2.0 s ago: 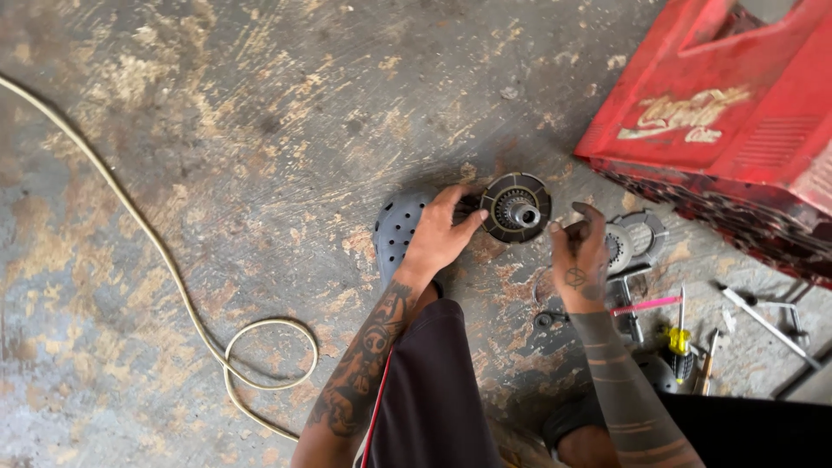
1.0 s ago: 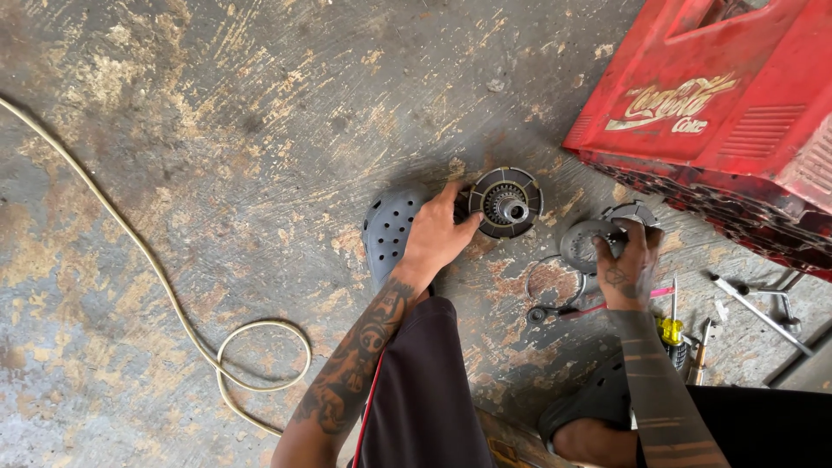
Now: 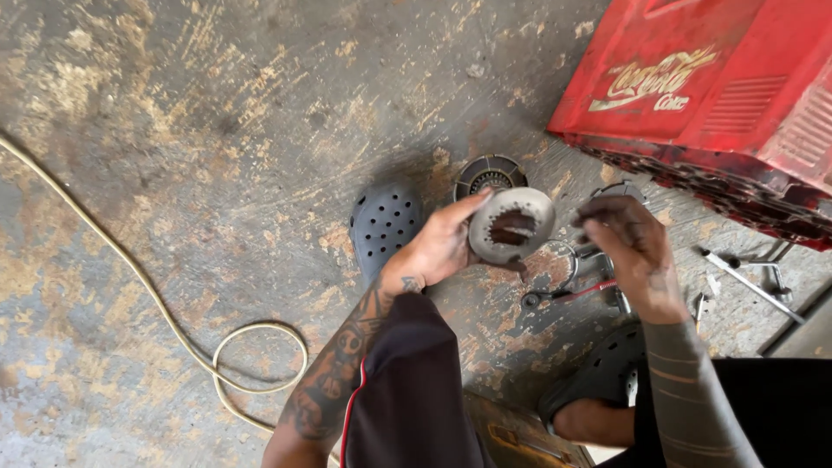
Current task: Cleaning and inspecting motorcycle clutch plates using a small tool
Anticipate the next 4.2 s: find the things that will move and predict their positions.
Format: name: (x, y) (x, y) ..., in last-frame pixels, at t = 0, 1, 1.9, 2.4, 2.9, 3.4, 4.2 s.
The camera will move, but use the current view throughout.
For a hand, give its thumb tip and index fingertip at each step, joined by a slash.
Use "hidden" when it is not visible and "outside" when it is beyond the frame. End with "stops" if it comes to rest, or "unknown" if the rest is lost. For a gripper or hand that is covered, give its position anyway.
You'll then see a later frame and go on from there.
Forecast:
silver toothed steel clutch plate: (511, 226) (405, 189) hidden outside (483, 426) (415, 373) outside
red-handled toothbrush: (588, 289) (598, 293) hidden outside outside outside outside
left hand: (492, 185)/(527, 197) (335, 164)/(429, 134) unknown
right hand: (583, 222)/(580, 208) (639, 281)/(634, 282) (705, 372)/(691, 302) (624, 358)/(623, 327) (516, 345)/(518, 320) (538, 295)/(536, 276) (551, 276)/(549, 267)

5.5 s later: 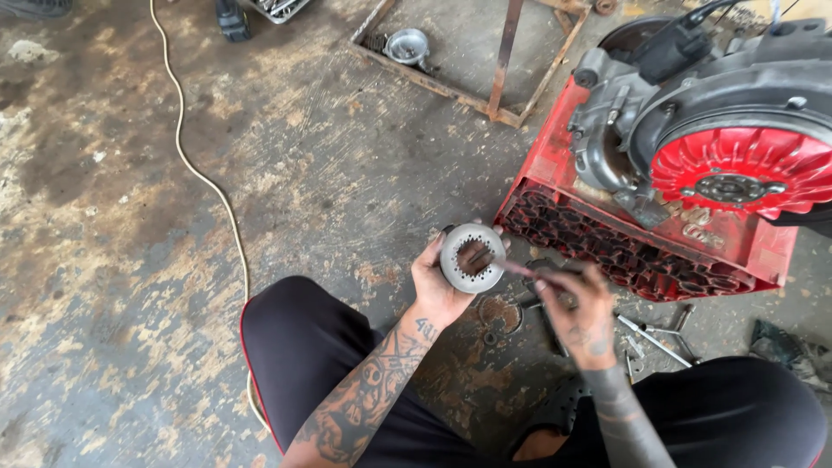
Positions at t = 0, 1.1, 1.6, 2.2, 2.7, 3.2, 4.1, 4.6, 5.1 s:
red-handled toothbrush: (517, 269) (482, 290) (515, 271) (522, 271) (489, 292) (499, 289) (514, 270) (503, 281) (495, 286)
left hand: (442, 223)/(470, 216) (433, 231)/(467, 218) (436, 238)/(472, 220) (438, 239)/(477, 223) (444, 234)/(478, 220) (440, 232)/(474, 222) (428, 236)/(466, 215) (434, 236)/(473, 211) (440, 233)/(480, 215)
right hand: (532, 284)/(535, 276) (501, 300)/(513, 297) (529, 289)/(541, 286) (531, 292)/(542, 288) (507, 303)/(517, 300) (514, 300)/(525, 296) (524, 291)/(533, 286) (514, 299)/(523, 292) (513, 304)/(521, 295)

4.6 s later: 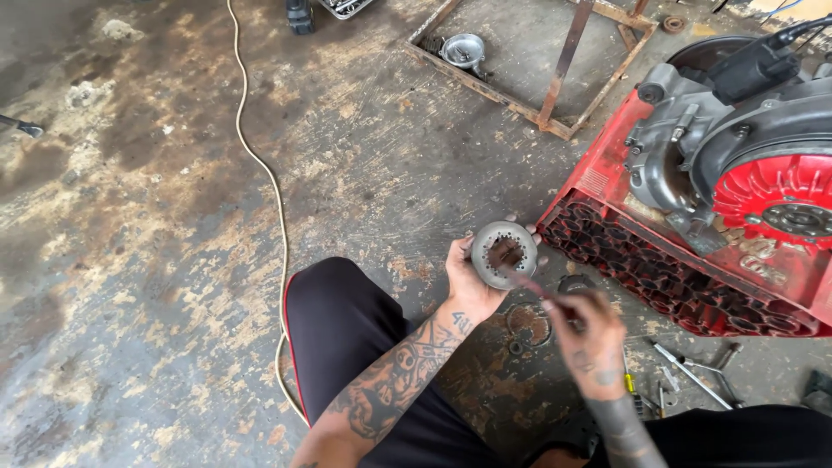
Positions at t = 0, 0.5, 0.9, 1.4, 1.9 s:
red-handled toothbrush: (536, 289) (527, 293) (545, 291) (527, 297) (559, 276)
right hand: (546, 308)/(556, 302) (544, 313)/(553, 305) (554, 311)/(565, 303) (546, 315)/(556, 310) (567, 304)/(576, 300)

